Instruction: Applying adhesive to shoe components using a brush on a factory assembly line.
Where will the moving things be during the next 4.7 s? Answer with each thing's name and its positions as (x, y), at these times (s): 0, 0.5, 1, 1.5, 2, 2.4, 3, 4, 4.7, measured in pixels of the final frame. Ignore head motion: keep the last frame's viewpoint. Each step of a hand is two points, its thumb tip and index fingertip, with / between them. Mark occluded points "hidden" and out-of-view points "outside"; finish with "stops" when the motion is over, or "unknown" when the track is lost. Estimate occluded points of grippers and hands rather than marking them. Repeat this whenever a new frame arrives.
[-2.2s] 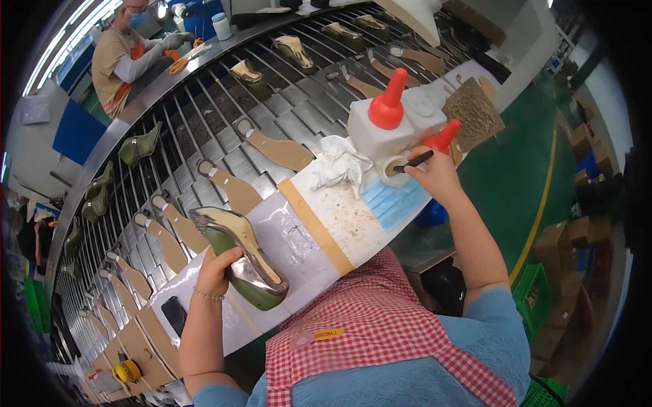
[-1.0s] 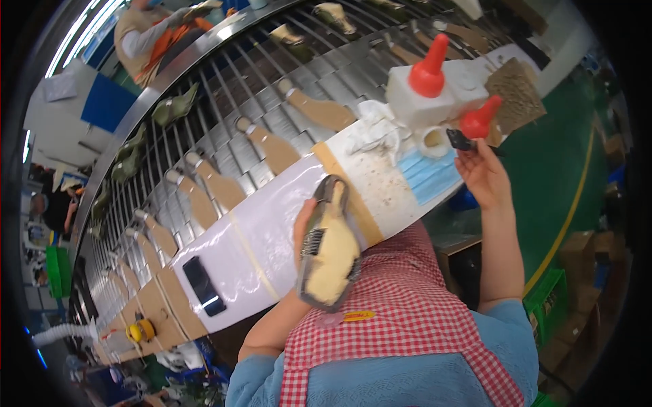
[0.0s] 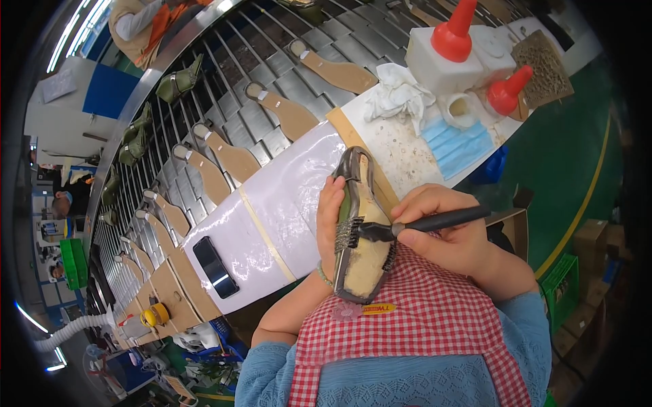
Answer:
black glue brush: (423, 224) (439, 183) (413, 226) (420, 217) (422, 240) (486, 115) (490, 116) (405, 263) (400, 291)
green high-heeled shoe on a last: (363, 226) (299, 191) (348, 220) (358, 228) (356, 228) (339, 229) (316, 223) (333, 232) (336, 243)
left hand: (374, 221)/(337, 188) (307, 218)/(306, 174) (353, 261)/(364, 208) (359, 268)/(372, 214) (355, 269)/(370, 216) (334, 265)/(343, 213) (306, 247)/(314, 202) (320, 215)/(335, 196) (325, 228)/(338, 206)
right hand: (401, 246)/(407, 227) (444, 187)/(434, 170) (384, 231)/(394, 214) (393, 228)/(400, 211) (395, 245)/(400, 228) (474, 123)/(481, 114) (481, 118)/(483, 112) (389, 281)/(388, 265) (383, 307)/(385, 294)

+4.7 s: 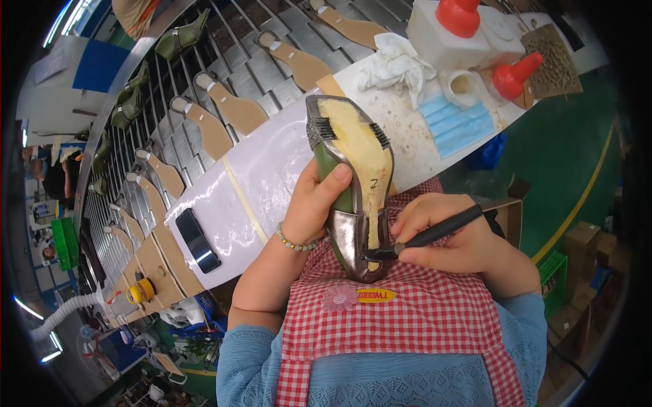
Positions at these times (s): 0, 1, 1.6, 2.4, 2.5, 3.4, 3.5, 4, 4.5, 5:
black glue brush: (426, 236) (420, 145) (371, 165) (365, 178) (369, 181) (375, 173) (345, 176) (390, 155) (412, 112) (398, 77)
green high-heeled shoe on a last: (352, 186) (299, 207) (308, 216) (300, 215) (300, 220) (250, 190) (253, 191) (237, 148) outside outside
green high-heeled shoe on a last: (181, 38) (181, 38) (181, 38) (181, 38) (181, 38) (181, 38) (181, 38) (181, 38) (181, 38) (187, 22)
left hand: (345, 166)/(354, 150) (338, 206)/(295, 168) (337, 231)/(297, 186) (333, 231)/(287, 187) (338, 228)/(287, 193) (199, 189)/(265, 149) (201, 189)/(269, 149) (193, 130)/(233, 104) outside (237, 4)/outside
right hand: (407, 255)/(410, 238) (416, 143)/(415, 133) (354, 173)/(357, 166) (344, 190)/(347, 179) (350, 188)/(355, 179) (356, 189)/(351, 158) (328, 211)/(326, 167) (375, 181)/(372, 134) (403, 120)/(395, 102) (392, 85)/(387, 78)

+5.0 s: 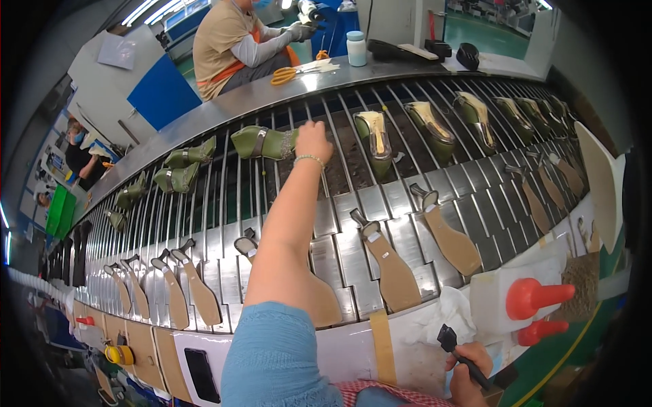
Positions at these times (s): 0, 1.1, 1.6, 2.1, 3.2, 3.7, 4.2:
black glue brush: (464, 358) (451, 394) (491, 401) (503, 353) (497, 342) outside outside
green high-heeled shoe on a last: (267, 142) (225, 360) (280, 374) (288, 374) (312, 397) outside outside
left hand: (324, 141)/(321, 126) (190, 305)/(201, 299) (275, 371)/(272, 335) (299, 388)/(294, 356) outside/(323, 386) outside/(353, 406) outside
right hand: (456, 369)/(454, 352) (441, 397)/(441, 383) (487, 402)/(494, 398) (495, 358)/(505, 349) (504, 341)/(497, 340) outside outside

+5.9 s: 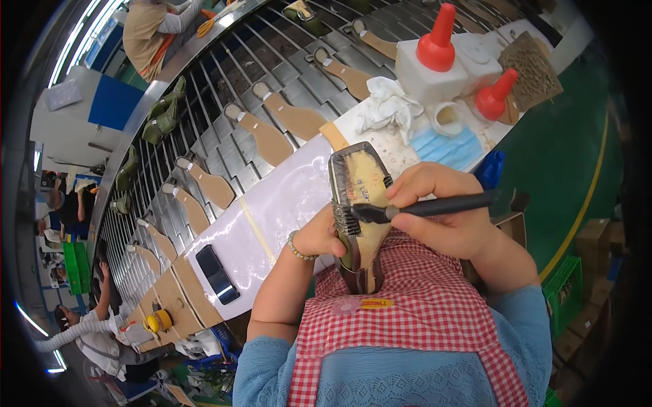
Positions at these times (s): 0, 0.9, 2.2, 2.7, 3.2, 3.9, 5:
black glue brush: (423, 209) (461, 118) (432, 218) (405, 256) (403, 273) (414, 222) (362, 250)
green high-heeled shoe on a last: (361, 216) (312, 215) (346, 216) (351, 228) (351, 234) (277, 226) (301, 265)
left hand: (339, 253)/(373, 196) (273, 226)/(319, 197) (313, 202)/(357, 191) (322, 216)/(366, 202) (323, 221)/(365, 206) (298, 250)/(273, 198) (333, 290)/(283, 245)
right hand: (400, 224)/(405, 208) (459, 125)/(463, 115) (435, 228)/(432, 207) (386, 267)/(388, 254) (385, 290)/(386, 275) (411, 232)/(409, 212) (345, 255)/(349, 248)

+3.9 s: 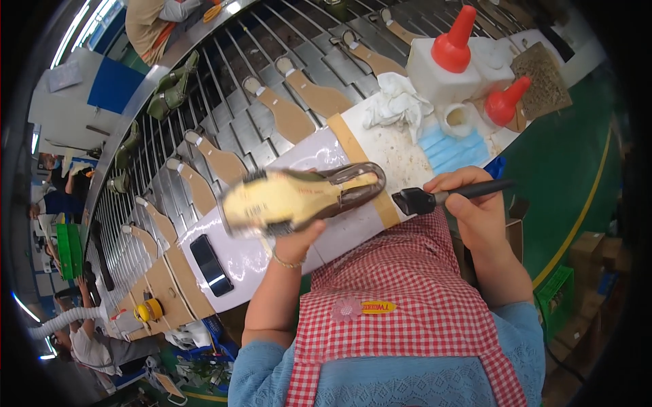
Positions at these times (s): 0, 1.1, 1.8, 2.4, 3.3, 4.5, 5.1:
black glue brush: (448, 194) (390, 226) (424, 179) (421, 137) (421, 157) (380, 193) (383, 198)
green high-heeled shoe on a last: (301, 198) (320, 245) (272, 180) (253, 18) (283, 21) stops
left hand: (323, 224)/(295, 172) (350, 272)/(301, 222) (238, 190)/(251, 162) (255, 16)/(252, 11) (273, 164)/(263, 146) (278, 173)/(267, 165) (278, 175)/(266, 165)
right hand: (446, 204)/(444, 184) (373, 231)/(378, 222) (411, 186)/(412, 173) (413, 145)/(413, 136) (421, 160)/(419, 147) (377, 195)/(377, 188) (379, 199)/(378, 192)

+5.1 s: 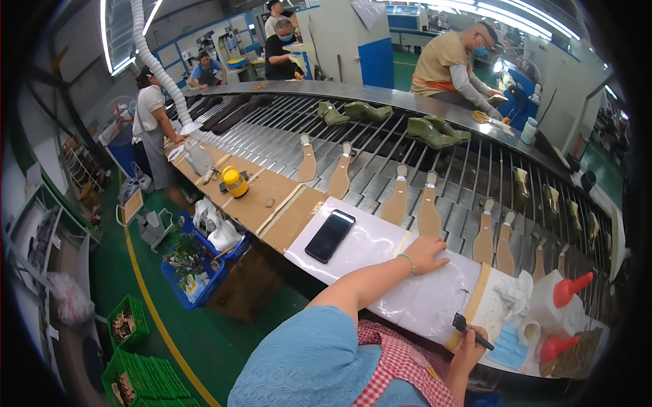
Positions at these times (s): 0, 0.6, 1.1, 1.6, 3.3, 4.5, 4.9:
black glue brush: (473, 333) (467, 332) (466, 334) (460, 333) (477, 317) (542, 335) (527, 332)
green high-heeled shoe on a last: (429, 132) (429, 132) (429, 132) (429, 132) (437, 165) (397, 240) (387, 270)
left hand: (445, 260)/(443, 248) (439, 257)/(437, 246) (438, 256)/(437, 247) (435, 257)/(434, 247) (450, 178)/(443, 166) (421, 183)/(426, 192) (422, 261)/(418, 254)
right hand: (471, 331)/(474, 327) (461, 332)/(467, 328) (461, 332)/(466, 328) (455, 331)/(459, 327) (471, 320)/(478, 312) (535, 333)/(542, 332) (523, 334)/(529, 331)

